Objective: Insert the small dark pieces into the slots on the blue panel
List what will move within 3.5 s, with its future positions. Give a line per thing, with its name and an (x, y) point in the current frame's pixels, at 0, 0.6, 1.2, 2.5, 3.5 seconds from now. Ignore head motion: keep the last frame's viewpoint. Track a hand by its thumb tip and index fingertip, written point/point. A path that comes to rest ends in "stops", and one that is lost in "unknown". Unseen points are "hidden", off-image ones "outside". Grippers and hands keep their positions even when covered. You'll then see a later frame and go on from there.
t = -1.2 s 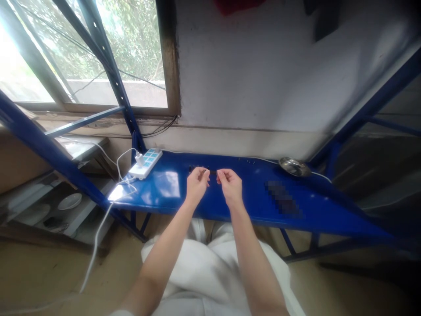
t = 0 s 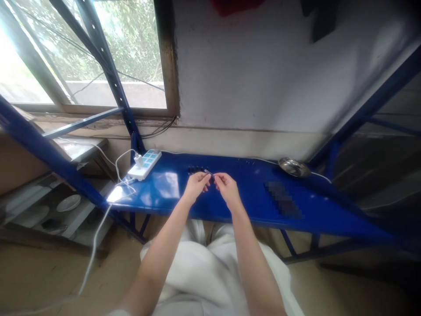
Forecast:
small dark piece with metal tip: (207, 173) (209, 174) (234, 165) (226, 167) (227, 167)
left hand: (211, 175)/(210, 179) (207, 176)/(209, 182) (199, 179)/(204, 181) (201, 180)/(204, 185) (201, 180)/(204, 186)
right hand: (215, 176)/(214, 177) (209, 180)/(207, 182) (227, 168)/(228, 171) (226, 169)/(227, 169) (230, 171)/(232, 171)

